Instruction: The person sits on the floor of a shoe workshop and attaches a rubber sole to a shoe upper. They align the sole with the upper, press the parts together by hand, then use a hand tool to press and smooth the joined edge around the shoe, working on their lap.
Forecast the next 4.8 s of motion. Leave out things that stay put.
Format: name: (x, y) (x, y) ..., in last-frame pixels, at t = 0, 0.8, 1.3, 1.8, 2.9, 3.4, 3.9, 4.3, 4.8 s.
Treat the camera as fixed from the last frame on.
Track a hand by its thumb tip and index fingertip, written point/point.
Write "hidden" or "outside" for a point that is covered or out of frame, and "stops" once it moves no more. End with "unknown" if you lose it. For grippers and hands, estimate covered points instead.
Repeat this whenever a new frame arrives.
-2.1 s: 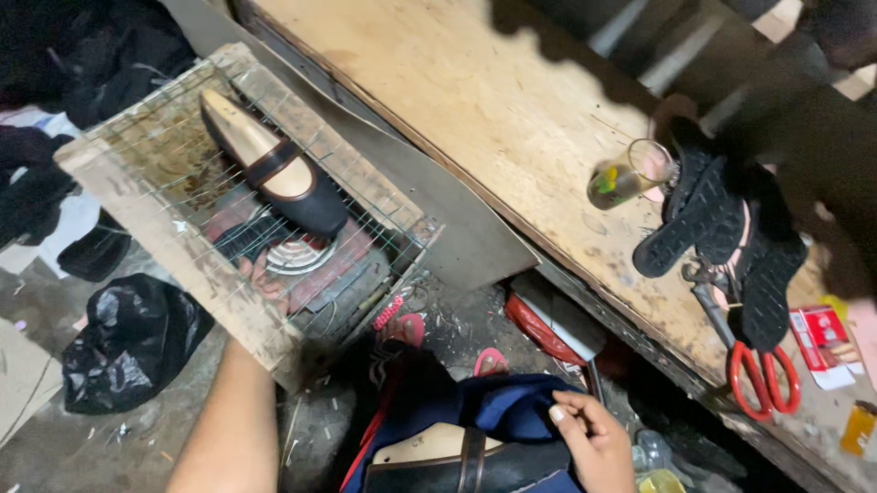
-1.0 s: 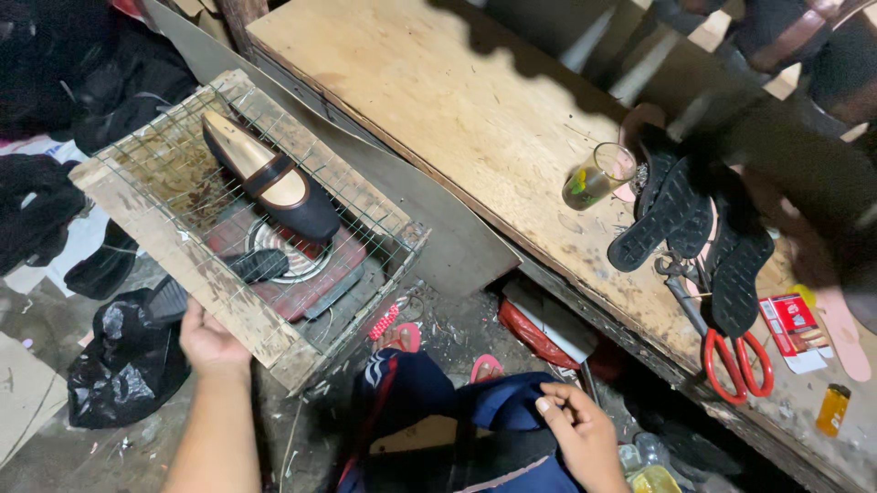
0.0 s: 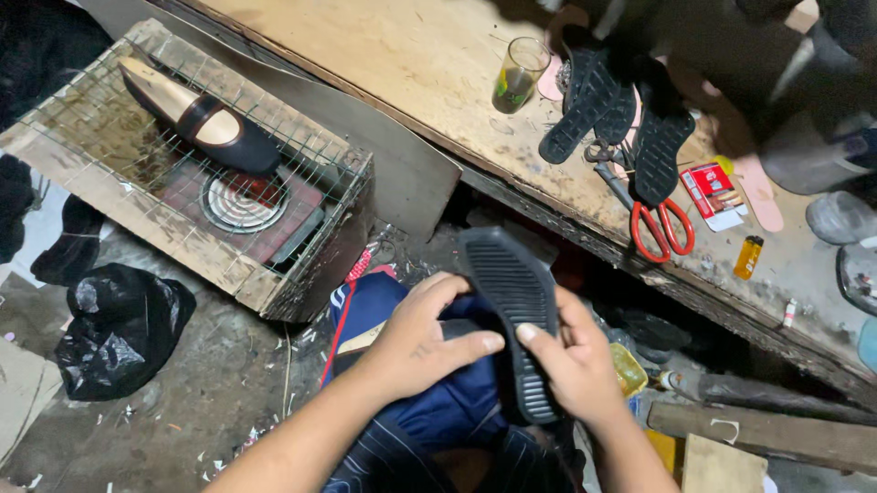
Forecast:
black strap shoe on a wooden last: (404, 345) (389, 314) (441, 309) (251, 267) (234, 225) (235, 234) (234, 230) (229, 229) (233, 222)
black ribbed rubber sole: (518, 318) (495, 332) (522, 345) stops
black ribbed rubber sole: (615, 110) (615, 110) (615, 110) (615, 110) (615, 110) (615, 110) (615, 110) (615, 95) (644, 89)
left hand: (487, 346)/(480, 298) (392, 313)/(390, 250) (411, 375)/(420, 287) (260, 310)/(256, 287) (244, 253)/(221, 246) (232, 267)/(214, 259) (223, 271)/(211, 255) (224, 263)/(212, 250) (236, 252)/(218, 239)
right hand: (522, 333)/(524, 286) (499, 362)/(507, 319) (458, 375)/(431, 294) (448, 317)/(458, 267) (560, 208)/(572, 193) (549, 150)/(575, 156) (648, 164)/(672, 153) (606, 125)/(636, 123) (647, 85)/(651, 84)

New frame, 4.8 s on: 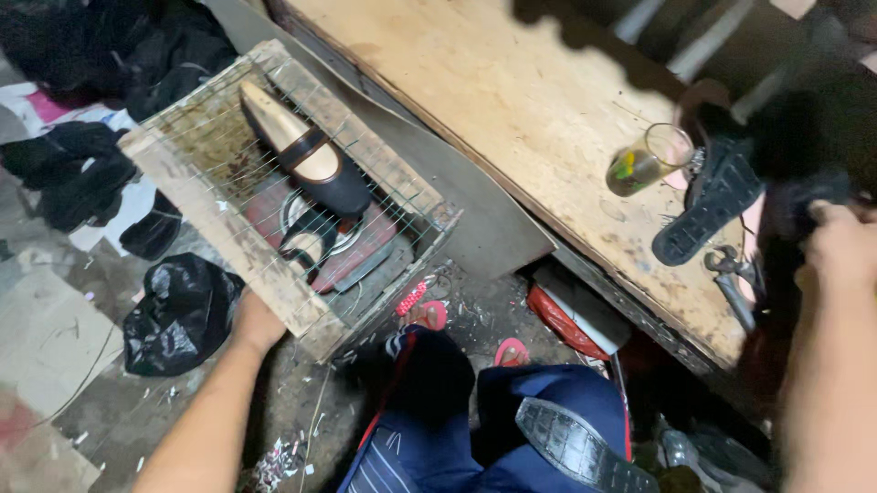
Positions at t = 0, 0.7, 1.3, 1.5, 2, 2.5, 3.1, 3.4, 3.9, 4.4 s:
black strap shoe on a wooden last: (307, 242) (229, 354) (229, 377) (224, 378) (221, 389) (207, 377) (262, 365) (290, 437) (168, 400) (230, 326)
black ribbed rubber sole: (582, 448) (582, 448) (582, 448) (582, 448) (582, 448) (582, 448) (582, 448) (582, 448) (532, 398) (564, 421)
black ribbed rubber sole: (802, 205) (553, 483) (412, 419) (420, 436) (257, 244) (269, 181) (261, 190) stops
left hand: (306, 286)/(292, 268) (247, 371)/(236, 359) (237, 386)/(229, 369) (232, 390)/(227, 373) (240, 423)/(238, 392) (235, 440)/(213, 413) (224, 422)/(241, 362) (215, 379)/(241, 366) (54, 430)/(90, 400) (163, 341)/(195, 324)
right hand: (802, 197)/(806, 196) (620, 413)/(577, 423) outside/(475, 466) outside/(455, 460) (312, 270)/(288, 228) (322, 220)/(330, 204) (283, 443)/(266, 348) (315, 443)/(289, 427) (511, 409)/(524, 365) (556, 456)/(571, 411)

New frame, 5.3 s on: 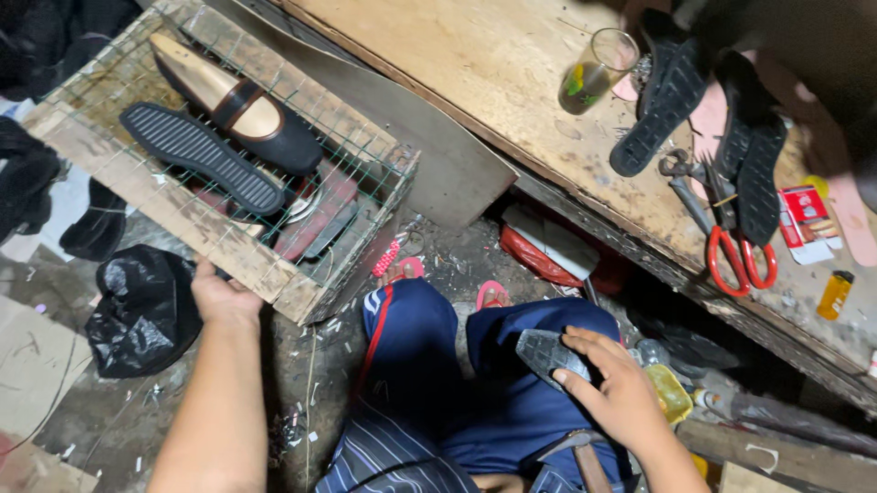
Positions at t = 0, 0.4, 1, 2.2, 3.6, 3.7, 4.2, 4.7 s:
black strap shoe on a wooden last: (247, 233) (239, 231) (172, 292) (388, 328) (400, 338) (395, 338) (391, 340) (394, 345)
black ribbed rubber sole: (559, 360) (557, 359) (552, 360) (591, 410) (501, 405) (473, 379) (416, 363) (420, 368)
left hand: (192, 236)/(220, 214) (186, 236)/(219, 219) (99, 307)/(134, 294) (395, 325)/(367, 256) (372, 311)/(398, 257) (357, 311)/(392, 259) (406, 363)/(400, 277) (415, 354)/(404, 281)
right hand: (560, 376)/(567, 341) (560, 374)/(566, 339) (553, 374)/(560, 339) (401, 433)/(411, 356) (558, 373)/(477, 338) (511, 369)/(468, 328) (443, 351)/(430, 334) (443, 351)/(430, 329)

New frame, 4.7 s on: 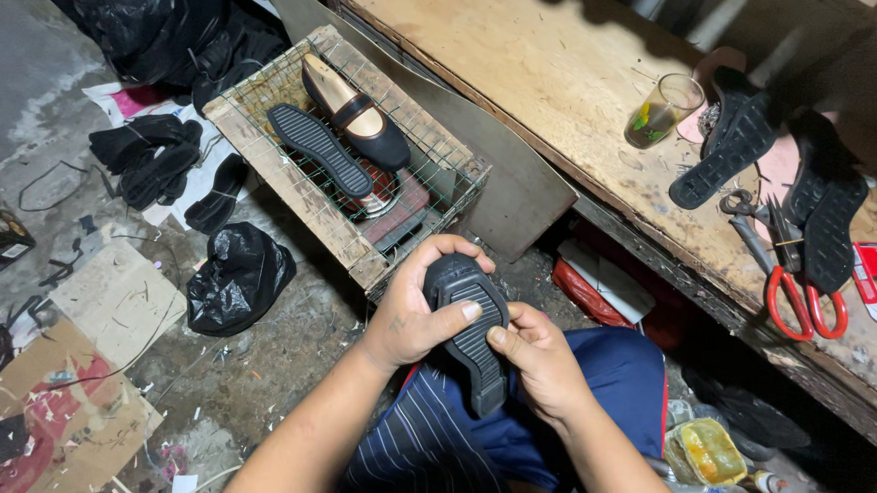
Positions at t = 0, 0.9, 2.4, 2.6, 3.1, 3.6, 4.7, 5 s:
black strap shoe on a wooden last: (456, 301) (456, 301) (458, 314) (431, 306) (418, 312) (414, 313) (536, 333) (533, 336)
black ribbed rubber sole: (473, 333) (466, 324) (466, 328) (440, 300) (418, 286) (415, 292) (530, 356) (527, 360)
left hand: (474, 309)/(473, 251) (472, 302)/(469, 250) (456, 281)/(459, 246) (414, 244)/(415, 214) (351, 237)/(351, 226) (352, 250)/(362, 251) (456, 331)/(475, 319) (475, 346)/(480, 314)
right hand: (493, 333)/(483, 314) (488, 331)/(478, 318) (483, 329)/(475, 314) (467, 336)/(464, 332) (491, 313)/(475, 299) (490, 320)/(481, 299) (614, 381)/(615, 375) (612, 380)/(612, 374)

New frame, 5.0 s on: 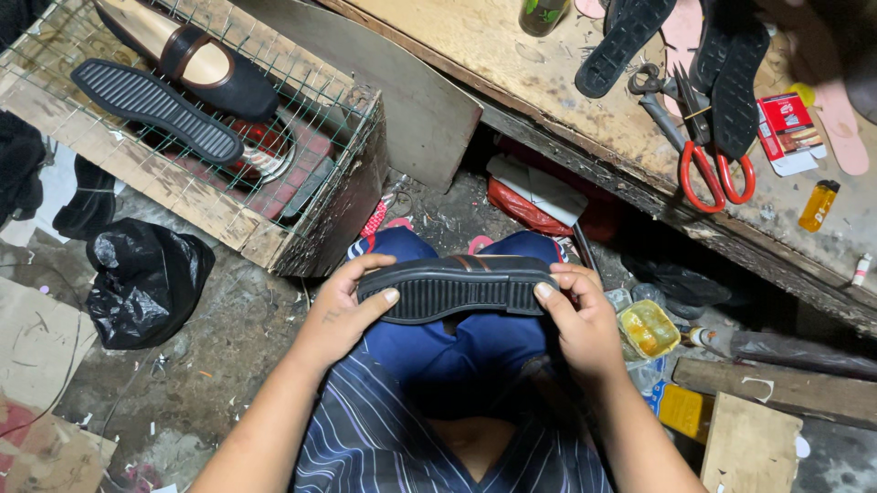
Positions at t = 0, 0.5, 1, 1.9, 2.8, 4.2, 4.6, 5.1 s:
black strap shoe on a wooden last: (459, 268) (470, 275) (481, 288) (437, 311) (444, 316) (399, 309) (399, 310) (424, 286)
black ribbed rubber sole: (456, 294) (470, 303) (487, 330) (448, 350) (446, 351) (406, 328) (405, 329) (425, 314)
left hand: (398, 295)/(398, 260) (438, 322)/(426, 281) (484, 249)/(511, 273) (426, 242)/(458, 253) (450, 320)/(470, 276) (390, 314)/(390, 277) (388, 311)/(386, 280) (381, 304)/(372, 274)
right hand: (544, 292)/(544, 286) (541, 310)/(544, 306) (558, 303)/(554, 273) (468, 332)/(473, 295) (469, 332)/(478, 301) (400, 310)/(405, 292) (399, 314)/(415, 274) (461, 313)/(463, 273)

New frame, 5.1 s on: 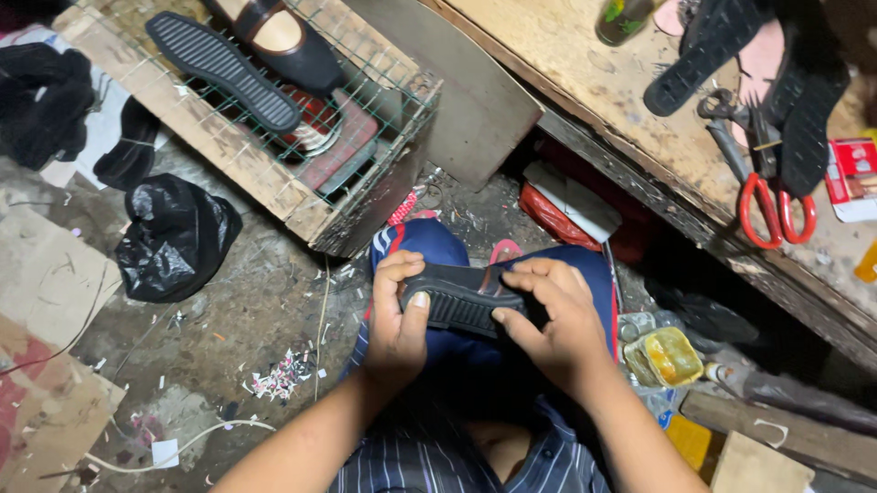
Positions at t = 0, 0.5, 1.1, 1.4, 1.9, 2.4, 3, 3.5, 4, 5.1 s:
black strap shoe on a wooden last: (466, 285) (468, 282) (473, 286) (469, 287) (467, 282) (497, 283) (509, 283) (512, 284) (510, 298) (508, 303)
black ribbed rubber sole: (463, 312) (467, 308) (465, 311) (464, 310) (466, 305) (492, 312) (508, 313) (513, 315) (515, 329) (523, 328)
left hand: (419, 296)/(415, 265) (421, 292)/(418, 261) (423, 299)/(424, 265) (444, 306)/(427, 269) (442, 299)/(424, 266) (446, 298)/(444, 274) (513, 306)/(494, 263) (511, 308)/(492, 270) (497, 330)/(499, 278) (522, 343)/(528, 291)
right hand: (500, 317)/(508, 277) (494, 316)/(508, 300) (473, 320)/(481, 288) (466, 313)/(478, 292) (464, 302)/(481, 273) (536, 314)/(549, 278) (530, 306)/(542, 289) (546, 311)/(557, 287) (537, 322)/(561, 293) (551, 329)/(585, 294)

